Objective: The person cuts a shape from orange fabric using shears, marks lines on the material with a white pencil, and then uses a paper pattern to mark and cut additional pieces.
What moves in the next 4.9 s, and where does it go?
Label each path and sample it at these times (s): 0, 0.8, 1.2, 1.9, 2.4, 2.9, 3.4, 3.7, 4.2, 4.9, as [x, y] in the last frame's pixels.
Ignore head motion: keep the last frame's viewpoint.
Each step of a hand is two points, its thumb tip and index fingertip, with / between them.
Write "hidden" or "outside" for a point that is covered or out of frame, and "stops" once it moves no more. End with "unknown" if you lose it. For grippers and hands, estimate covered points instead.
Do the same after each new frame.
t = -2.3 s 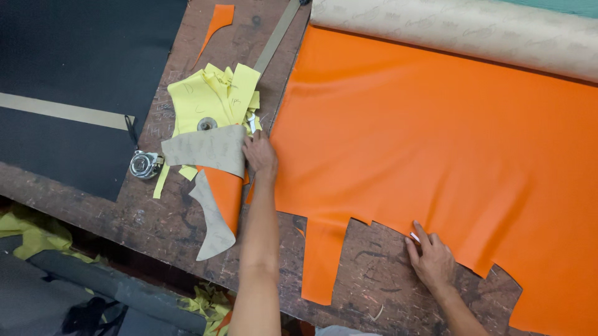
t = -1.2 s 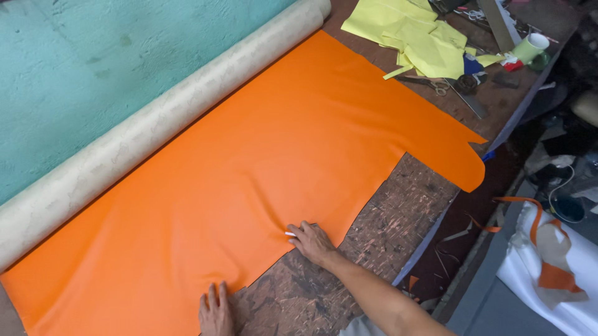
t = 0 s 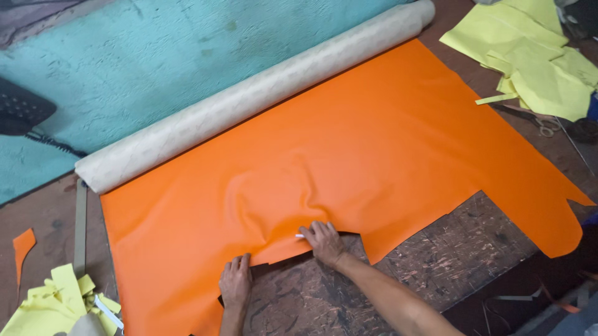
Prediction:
orange fabric sheet: [304, 168] [302, 174] [299, 174] [305, 171] [307, 176] [307, 176] [307, 176] [307, 176] [313, 166] [305, 147]
fabric roll with beige backing: [266, 91] [266, 91] [266, 91] [266, 91] [266, 91] [278, 98] [268, 93] [264, 87] [252, 88] [252, 88]
left hand: [245, 268]/[245, 255] [243, 285]/[244, 276] [274, 272]/[273, 258] [279, 272]/[278, 262] [241, 192]/[239, 200] [138, 141]/[151, 150] [140, 119]/[139, 126] [139, 118]/[137, 125] [252, 179]/[235, 168] [323, 237]/[303, 220]
right hand: [310, 238]/[302, 228] [328, 239]/[328, 219] [431, 206]/[439, 215] [446, 208]/[451, 216] [408, 150]/[406, 143] [369, 46]/[373, 60] [378, 30]/[381, 37] [370, 34]/[375, 38] [410, 136]/[413, 127] [453, 181]/[461, 168]

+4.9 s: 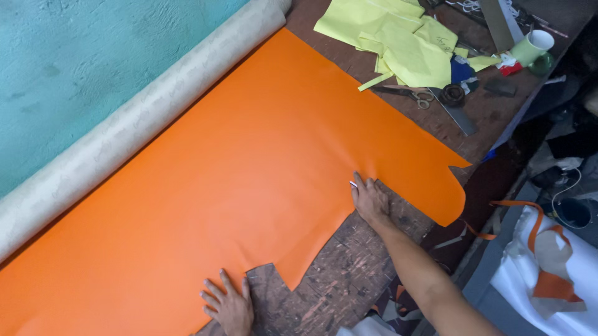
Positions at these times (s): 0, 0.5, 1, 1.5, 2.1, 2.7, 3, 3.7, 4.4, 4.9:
orange fabric sheet: [210, 182] [208, 190] [211, 199] [195, 203] [191, 212] [202, 204] [204, 192] [208, 187] [235, 174] [235, 174]
yellow paper pattern: [416, 56] [416, 56] [416, 56] [416, 56] [416, 56] [416, 56] [416, 56] [416, 56] [411, 44] [389, 46]
left hand: [246, 280]/[221, 271] [249, 285]/[226, 278] [250, 283]/[226, 275] [248, 282]/[223, 276] outside outside outside [280, 292]/[275, 279] [371, 173]/[364, 162] [374, 140]/[364, 131]
right hand: [352, 188]/[356, 173] [352, 191]/[355, 176] [354, 189]/[357, 176] [356, 188]/[358, 188] [349, 195]/[347, 185] [280, 267]/[276, 246] [280, 280]/[276, 258] [347, 191]/[352, 185] [383, 67]/[395, 49] [399, 41]/[398, 37]

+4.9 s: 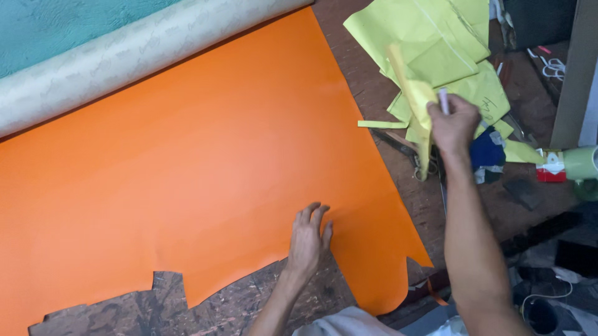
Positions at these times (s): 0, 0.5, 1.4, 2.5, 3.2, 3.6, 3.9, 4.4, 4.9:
yellow paper pattern: [418, 107] [374, 225] [368, 242] [363, 251] stops
left hand: [329, 225]/[324, 208] [352, 242]/[350, 235] [315, 227]/[313, 224] [343, 272]/[335, 271] [343, 272]/[330, 273] [344, 274]/[326, 275] [346, 261]/[334, 233] [347, 261]/[341, 219] [347, 262]/[342, 220]
right hand: [433, 108]/[435, 102] [407, 195]/[411, 190] [385, 227]/[387, 220] [373, 216]/[383, 209] stops

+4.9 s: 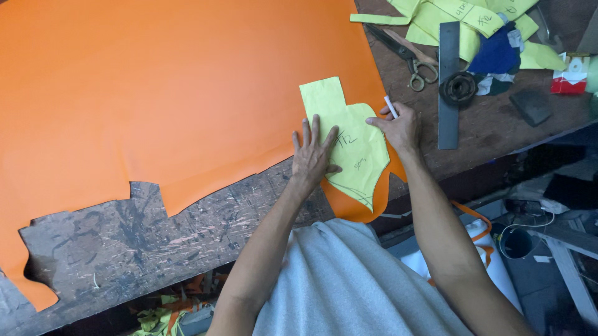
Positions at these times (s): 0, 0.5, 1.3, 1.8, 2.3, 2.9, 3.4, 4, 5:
large dark metal ring weight: [459, 89] [459, 89] [459, 89] [459, 89] [459, 89] [459, 89] [459, 89] [459, 89] [407, 87]
left hand: [338, 172]/[335, 126] [338, 172]/[335, 126] [340, 168]/[338, 122] [341, 165]/[341, 119] [331, 163]/[325, 118] [329, 162]/[323, 120] [330, 163]/[324, 120] [334, 163]/[326, 118] [330, 166]/[322, 119]
right hand: [368, 122]/[384, 116] [368, 122]/[384, 117] [384, 123]/[397, 117] [380, 127]/[396, 118] [383, 125]/[398, 118] [382, 127]/[397, 117] [381, 126]/[397, 116] [384, 125]/[399, 116] [395, 105]/[412, 81]

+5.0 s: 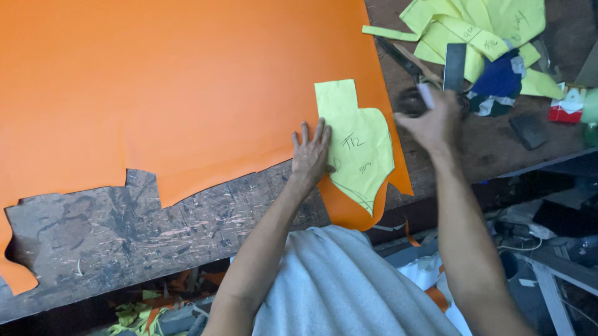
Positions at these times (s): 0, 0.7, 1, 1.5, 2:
large dark metal ring weight: [413, 103] [341, 99] stops
small dark metal ring weight: hidden [458, 104] [459, 102] [369, 160] [364, 174]
right hand: [399, 119]/[418, 97] [397, 101]/[418, 88] [441, 111]/[472, 94] [361, 172]/[370, 146] [357, 188]/[369, 160]

